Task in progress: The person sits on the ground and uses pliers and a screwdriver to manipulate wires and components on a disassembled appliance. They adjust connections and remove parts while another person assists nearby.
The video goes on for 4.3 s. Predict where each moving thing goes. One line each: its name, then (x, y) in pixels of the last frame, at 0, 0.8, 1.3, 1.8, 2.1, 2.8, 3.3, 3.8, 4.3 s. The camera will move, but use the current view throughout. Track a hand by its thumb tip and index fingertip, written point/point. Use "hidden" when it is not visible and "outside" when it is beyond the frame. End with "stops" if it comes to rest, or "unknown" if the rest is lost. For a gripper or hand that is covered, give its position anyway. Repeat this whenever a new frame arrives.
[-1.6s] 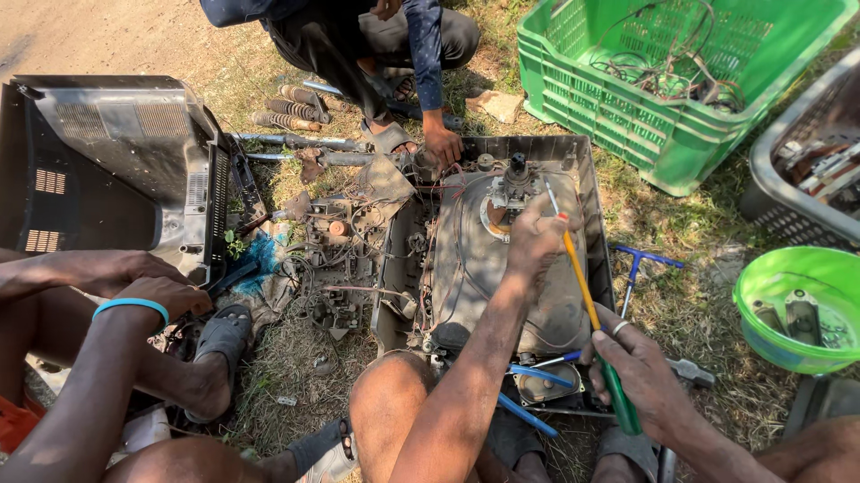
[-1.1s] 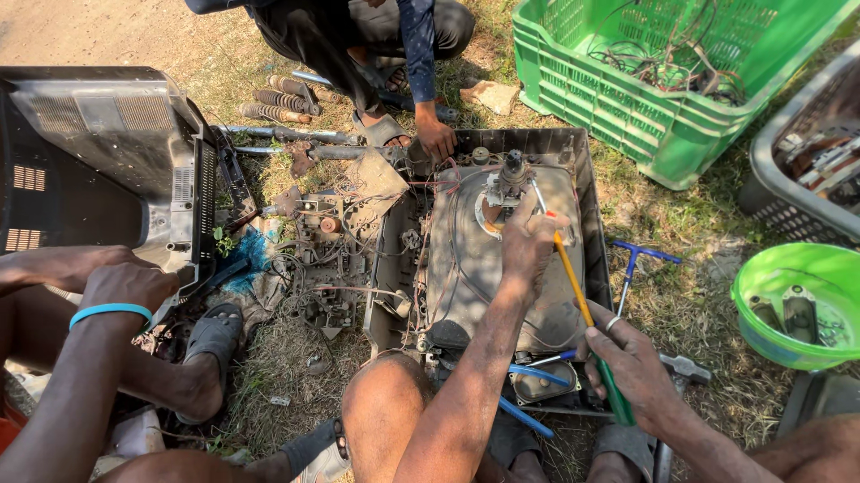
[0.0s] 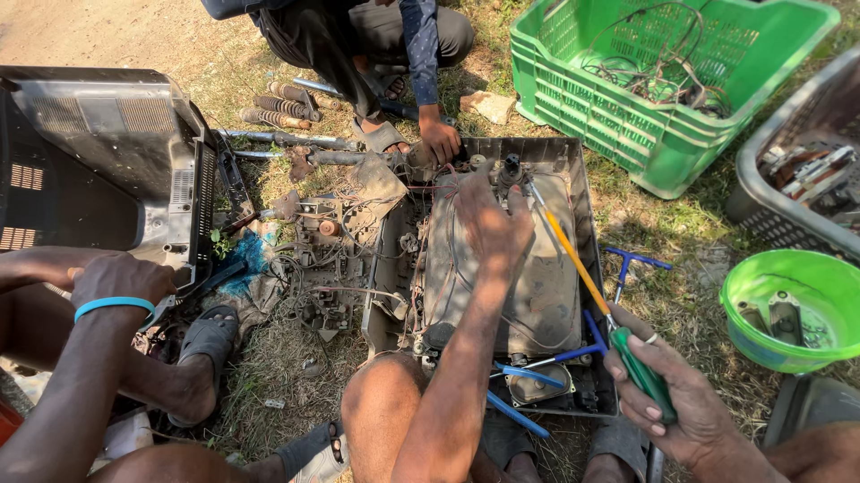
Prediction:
green-handled screwdriver with yellow shaft: (602, 306) (589, 292) (598, 290) (593, 307) (607, 302) (591, 310) (587, 304) (592, 301) (600, 303)
left hand: (518, 196)/(501, 168) (535, 177)/(524, 161) (528, 190)/(516, 161) (545, 200)/(518, 165) (534, 193)/(516, 167) (539, 191)/(518, 161) (532, 190)/(519, 165) (534, 189)/(516, 158) (537, 195)/(515, 165)
right hand: (637, 344)/(609, 315) (605, 349)/(610, 306) (619, 358)/(615, 327) (616, 354)/(601, 328) (649, 357)/(627, 331) (630, 349)/(608, 329) (628, 354)/(592, 338) (645, 364)/(618, 343) (669, 352)/(622, 339)

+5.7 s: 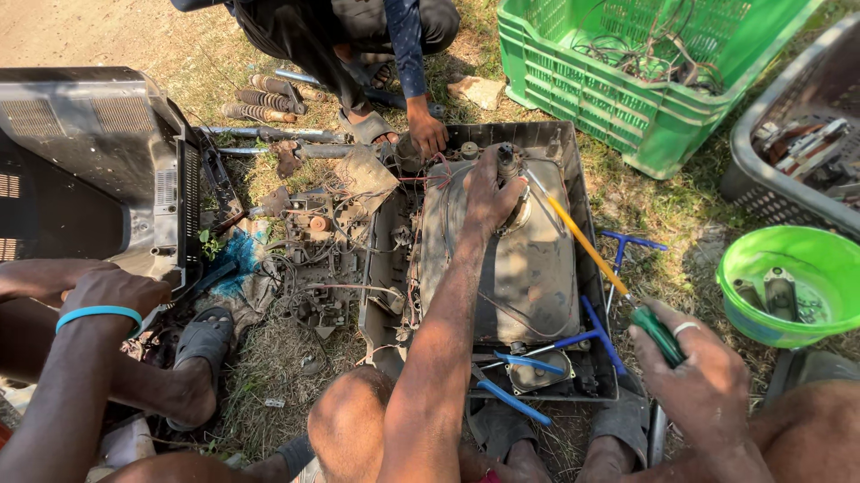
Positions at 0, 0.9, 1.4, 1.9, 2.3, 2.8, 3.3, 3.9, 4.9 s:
green-handled screwdriver with yellow shaft: (609, 274) (597, 294) (598, 295) (598, 295) (602, 289) (604, 308) (621, 302) (619, 291) (594, 309)
left hand: (522, 178)/(510, 151) (525, 179)/(514, 152) (527, 199)/(513, 146) (516, 187)/(496, 154) (555, 229)/(542, 232) (566, 240)/(580, 240) (596, 255)/(599, 258) (577, 250)/(588, 236) (529, 172)/(513, 149)
right hand: (633, 338)/(625, 318) (632, 335)/(612, 340) (623, 341)/(612, 337) (617, 336)/(606, 329) (615, 339)/(638, 327) (672, 379)/(632, 378) (680, 375)/(671, 354) (645, 360)/(645, 340) (605, 378)/(609, 367)

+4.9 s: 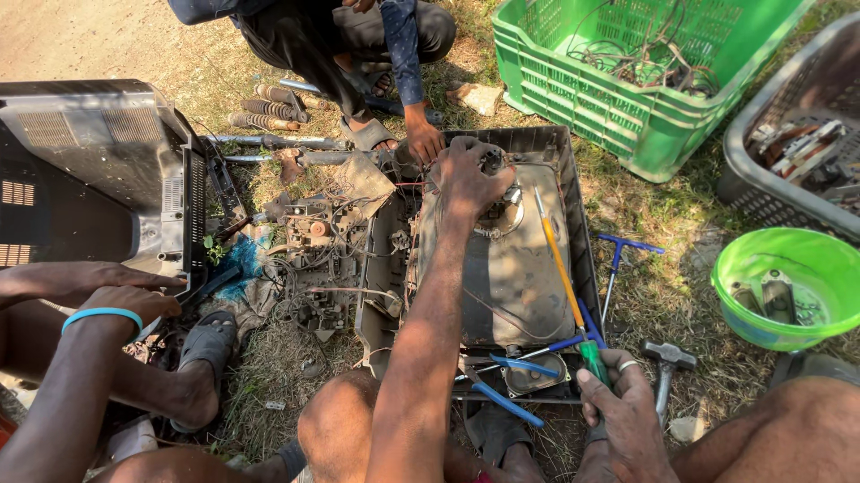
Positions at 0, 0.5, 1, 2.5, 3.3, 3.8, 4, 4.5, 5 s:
green-handled screwdriver with yellow shaft: (574, 306) (575, 293) (563, 269) (580, 296) (544, 300) (529, 346) stops
left hand: (510, 173)/(494, 152) (506, 169)/(497, 150) (486, 179)/(476, 152) (489, 181)/(479, 155) (490, 206)/(473, 160) (493, 286)/(478, 256) (529, 292)/(523, 269) (507, 376)/(586, 318) (532, 355)/(600, 335)
right hand: (583, 373)/(589, 363) (582, 347)/(586, 335) (574, 307)/(562, 297) (621, 345)/(597, 341) (548, 365)/(560, 345) (568, 366)/(573, 344) (577, 338)/(569, 318) (557, 458)/(538, 451) (581, 416)/(585, 415)

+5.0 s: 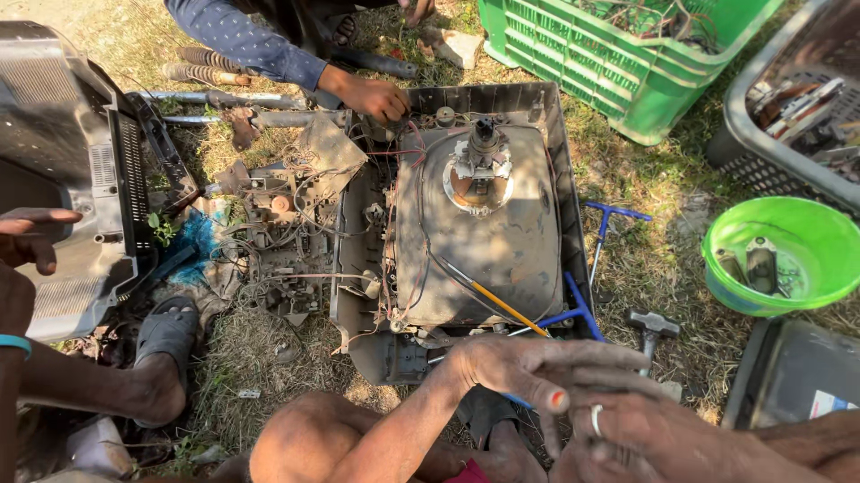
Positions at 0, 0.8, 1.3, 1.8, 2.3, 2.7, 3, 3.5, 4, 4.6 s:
screwdriver with bare steel shaft: hidden hidden (683, 164) (572, 230) (560, 224) (563, 207) (530, 234) (524, 236) (542, 226) (548, 221)
left hand: (561, 390)/(628, 351) (589, 269)/(584, 267) (578, 249)/(572, 250) (497, 167)/(481, 130) (478, 161)/(476, 126) (477, 162)/(473, 125) (474, 166)/(469, 127) (482, 159)/(474, 124) stops
right hand: (604, 437)/(605, 433) (580, 271)/(570, 265) (705, 200)/(699, 177) (586, 255)/(575, 218) (583, 238)/(563, 227) (578, 214)/(563, 208) (540, 259)/(529, 249) (537, 255)/(519, 261) (553, 250)/(537, 249) (560, 248)/(543, 251)

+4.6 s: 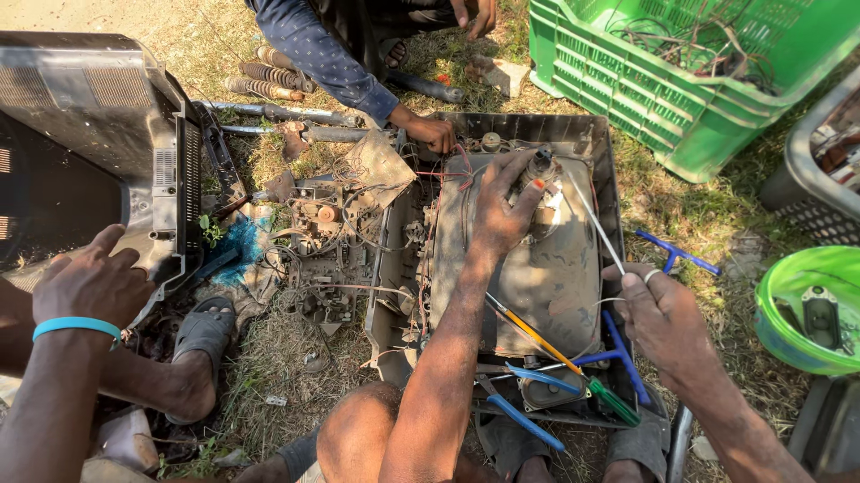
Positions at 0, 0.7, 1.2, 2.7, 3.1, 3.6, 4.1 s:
screwdriver with bare steel shaft: (611, 251) (574, 226) (574, 214) (698, 306) (660, 328) (717, 306) (748, 273)
left hand: (543, 185)/(535, 154) (545, 185)/(536, 150) (549, 181)/(536, 150) (660, 344)/(674, 319) (640, 384)/(640, 355) (591, 361)/(588, 331) (587, 299)/(587, 279)
right hand: (624, 280)/(603, 281) (578, 238)/(563, 234) (582, 222)/(568, 227) (671, 337)/(673, 318) (658, 362)/(655, 349) (729, 343)/(708, 322) (741, 309)/(736, 279)

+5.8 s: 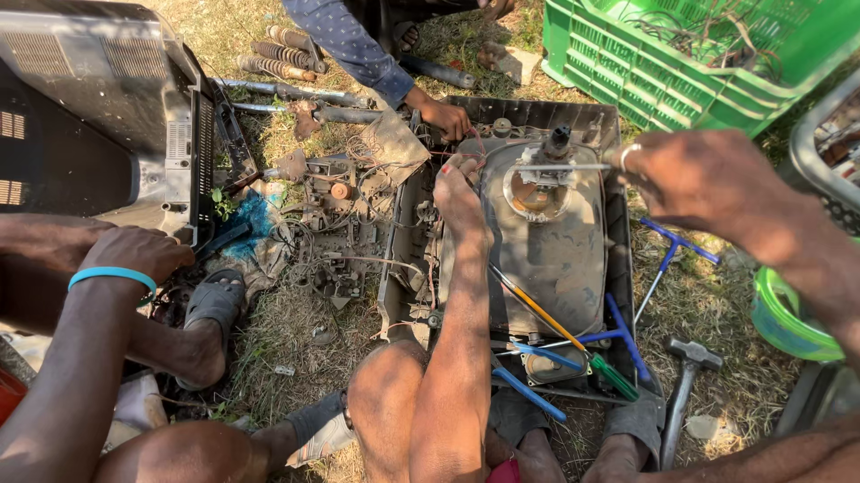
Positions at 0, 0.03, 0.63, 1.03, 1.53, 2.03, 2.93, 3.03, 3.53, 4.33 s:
screwdriver with bare steel shaft: (598, 166) (589, 150) (596, 131) (643, 231) (646, 246) (615, 231) (612, 200) (612, 198) (639, 250) (611, 203)
left hand: (190, 257)/(202, 253) (179, 261)/(194, 259) (175, 262)/(190, 260) (495, 183)/(480, 168) (570, 172)/(552, 165) (555, 164)/(539, 168) (586, 148)/(567, 130) (586, 148)/(568, 130) (596, 151)/(566, 153) (565, 144)/(552, 122)
right hand: (641, 191)/(620, 172) (637, 173)/(612, 151) (640, 118)/(631, 102) (639, 250)/(632, 242) (638, 267)/(630, 260) (617, 256)/(601, 243) (618, 226)/(606, 214) (618, 225)/(607, 213) (630, 265)/(632, 256) (617, 225)/(612, 214)

